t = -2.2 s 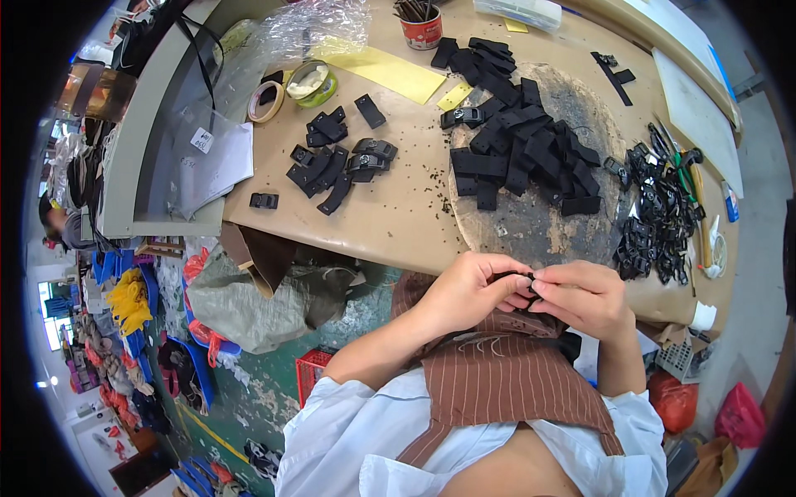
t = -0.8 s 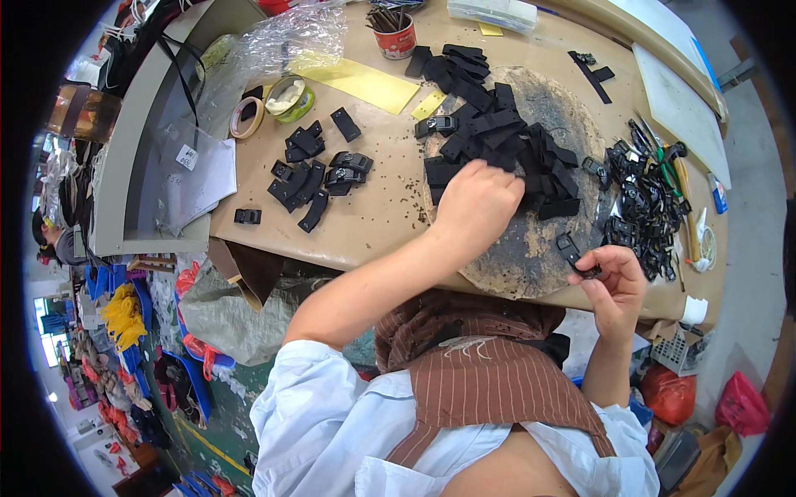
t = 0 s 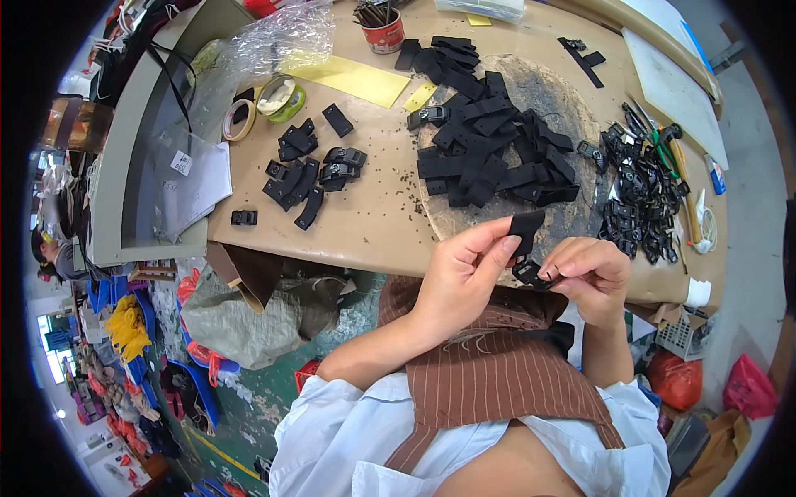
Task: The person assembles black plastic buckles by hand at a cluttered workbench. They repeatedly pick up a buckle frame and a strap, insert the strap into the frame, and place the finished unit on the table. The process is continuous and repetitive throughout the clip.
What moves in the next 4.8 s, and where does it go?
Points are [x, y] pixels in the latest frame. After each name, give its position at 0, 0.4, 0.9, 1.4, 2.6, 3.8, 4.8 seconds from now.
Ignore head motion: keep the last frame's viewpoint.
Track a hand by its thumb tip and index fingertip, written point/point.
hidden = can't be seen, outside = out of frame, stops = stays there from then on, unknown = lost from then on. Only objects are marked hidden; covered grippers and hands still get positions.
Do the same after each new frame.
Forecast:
black plastic buckle: [532, 275] [534, 264] [523, 266] [524, 266] [524, 279] [341, 160] [341, 160]
black fabric strap: [525, 232] [527, 249] [527, 256] [515, 263] [517, 273] hidden hidden
black plastic buckle: hidden hidden hidden hidden hidden [521, 262] [519, 303]
left hand: [510, 242]/[524, 224] [513, 269]/[527, 245] [517, 284]/[522, 255] [509, 279]/[515, 256] [501, 278]/[502, 255] [516, 265]/[529, 255] [511, 304]/[513, 296]
right hand: [548, 288]/[563, 272] [541, 269]/[548, 253] [533, 263]/[532, 248] [541, 266]/[539, 248] [547, 282]/[546, 267] [536, 274]/[533, 250] [530, 328]/[523, 297]

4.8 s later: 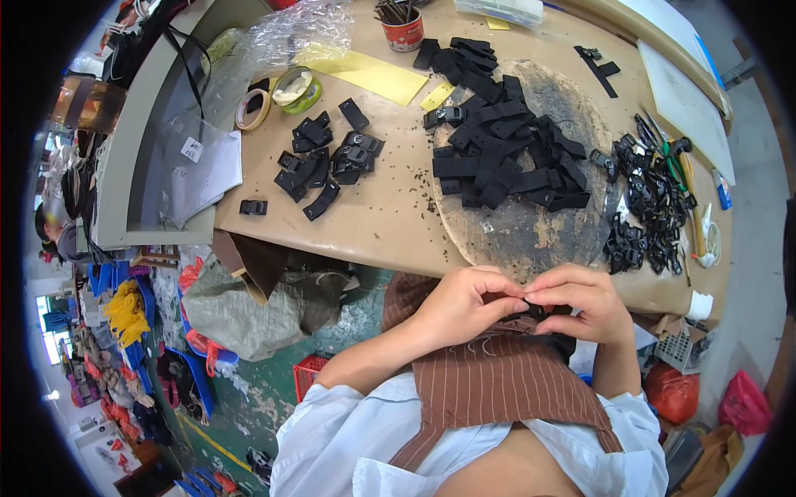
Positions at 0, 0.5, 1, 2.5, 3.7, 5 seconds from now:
black plastic buckle: [527, 306] [571, 282] [543, 299] [539, 269] [510, 273] [366, 140]
black fabric strap: hidden hidden [513, 213] [542, 262] [505, 266] hidden
left hand: [519, 307]/[522, 298] [517, 201]/[511, 191] [508, 219]/[516, 208] [524, 289]/[529, 262] [482, 268]/[485, 255] [517, 273]/[522, 263]
right hand: [537, 331]/[533, 300] [579, 301]/[592, 277] [552, 304]/[567, 285] [547, 269]/[543, 244] [528, 284]/[531, 267] [520, 303]/[530, 293]

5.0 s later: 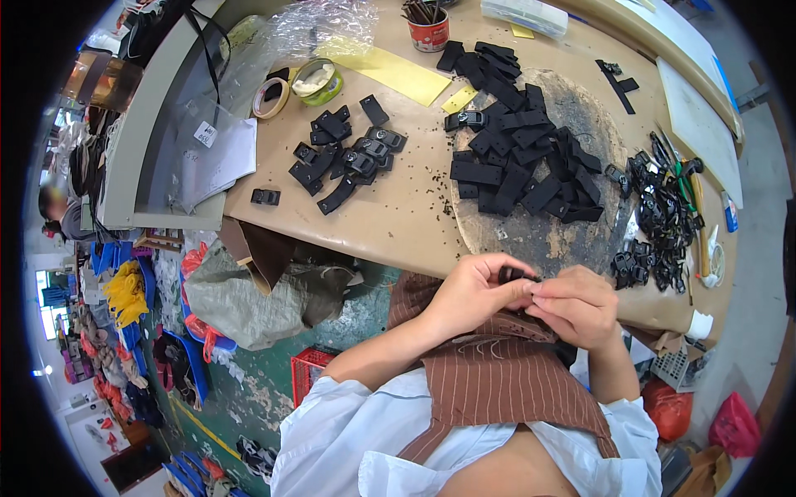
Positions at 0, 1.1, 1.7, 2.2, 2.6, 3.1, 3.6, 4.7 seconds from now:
black plastic buckle: [517, 277] [563, 257] [560, 287] [555, 291] [557, 288] [548, 282] [547, 285] [551, 276]
black fabric strap: hidden hidden [547, 242] [558, 261] [555, 276] [552, 271] [551, 281] [554, 272]
left hand: [528, 281]/[533, 272] [489, 196]/[493, 182] [534, 248]/[546, 236] [538, 276]/[549, 258] [535, 291]/[554, 267] [538, 305]/[550, 272] [530, 302]/[548, 270] [534, 298]/[545, 266]
right hand: [530, 311]/[541, 301] [568, 294]/[574, 283] [571, 311]/[591, 293] [566, 307]/[582, 292] [558, 301]/[571, 280] [552, 288]/[557, 264] [566, 286]/[560, 267] [566, 271]/[556, 257]

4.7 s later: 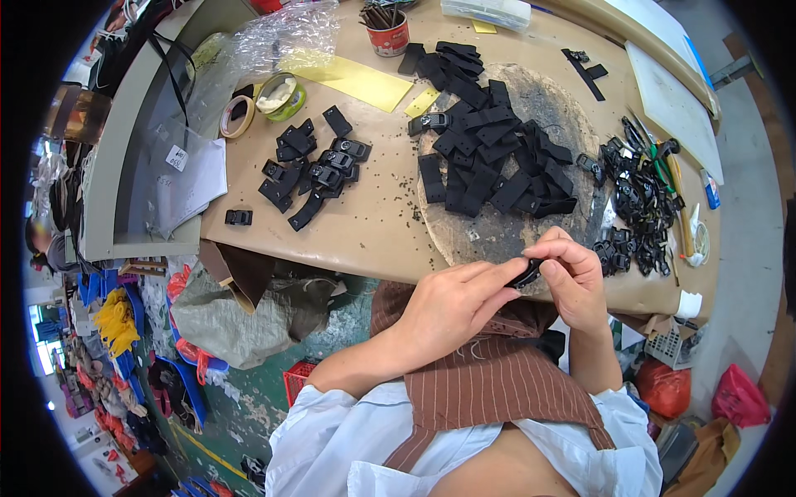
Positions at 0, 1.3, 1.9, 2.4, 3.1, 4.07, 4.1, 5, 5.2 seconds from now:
black plastic buckle: [526, 275] [513, 268] [513, 300] [517, 281] [519, 267] [522, 280] [524, 281] [432, 242] [303, 176]
black fabric strap: [529, 270] [510, 267] [513, 296] [517, 278] [514, 262] [523, 276] [524, 277] [428, 240] [300, 173]
left hand: [511, 298]/[519, 265] [512, 279]/[505, 269] [501, 292]/[500, 288] [507, 295]/[508, 281] [503, 280]/[503, 258] [503, 285]/[504, 273] [502, 287]/[503, 275] [400, 235]/[399, 225] [287, 172]/[284, 168]
right hand: [541, 268]/[530, 255] [522, 276]/[517, 253] [517, 306]/[515, 279] [522, 290]/[519, 262] [542, 267]/[539, 249] [547, 275]/[546, 265] [547, 275]/[545, 264] [537, 277]/[537, 259] [627, 271]/[627, 253]

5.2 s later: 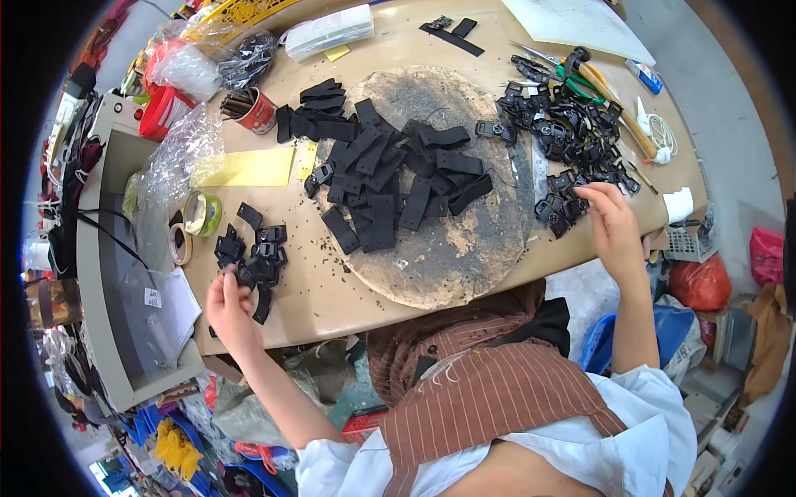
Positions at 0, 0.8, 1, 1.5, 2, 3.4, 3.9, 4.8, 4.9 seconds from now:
black plastic buckle: hidden [408, 309] [412, 314] [412, 302] [442, 347] [435, 318] [446, 297] [450, 306] [451, 303]
black fabric strap: [382, 221] [382, 221] [382, 221] [382, 221] [382, 221] [429, 265] [460, 273] [467, 291] [466, 289]
left hand: [231, 278]/[229, 275] [436, 295]/[444, 284] [443, 301]/[452, 293] [436, 294]/[439, 277] [460, 346]/[463, 338] [425, 278]/[432, 252] [449, 302]/[460, 280] [465, 313]/[463, 288] [462, 313]/[459, 291]
right hand: [585, 215]/[576, 196] [459, 307]/[441, 276] [461, 314]/[445, 286] [446, 321]/[453, 308] [479, 347]/[448, 330] [483, 315]/[482, 293] [475, 292]/[470, 270] [473, 298]/[464, 280] [476, 296]/[469, 275]

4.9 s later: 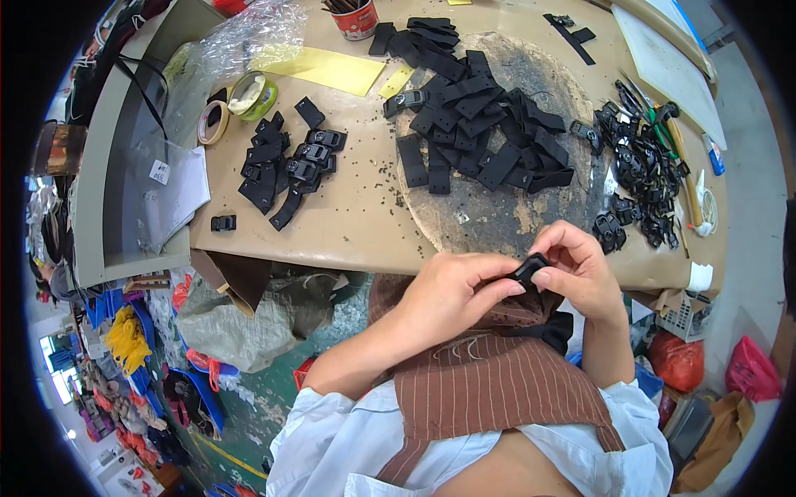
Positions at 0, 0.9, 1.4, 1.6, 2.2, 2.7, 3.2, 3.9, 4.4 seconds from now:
black plastic buckle: [529, 272] [516, 264] [398, 199] [308, 143] stops
black fabric strap: [529, 266] [511, 258] [389, 196] hidden hidden hidden hidden hidden hidden
black plastic buckle: [608, 231] [608, 231] [608, 231] [609, 232] [523, 242] [509, 276] [498, 272] [504, 284] [523, 282]
black fabric strap: [412, 160] [412, 160] [412, 160] [412, 160] [412, 160] [412, 160] [412, 160] [412, 160] [388, 176]
left hand: [511, 288]/[515, 266] [490, 261]/[494, 248] [356, 198]/[356, 182] [278, 164]/[261, 156] [527, 249]/[529, 232] [510, 273]/[515, 268] [500, 266]/[505, 262] [489, 241]/[484, 231] [406, 173]/[411, 166]
right hand: [535, 276]/[536, 254] [534, 269]/[535, 252] [570, 251]/[580, 221] [608, 245]/[618, 224] [544, 243]/[545, 216] [523, 291]/[522, 268] [506, 289]/[516, 257] [530, 292]/[537, 278] [544, 298]/[557, 273]

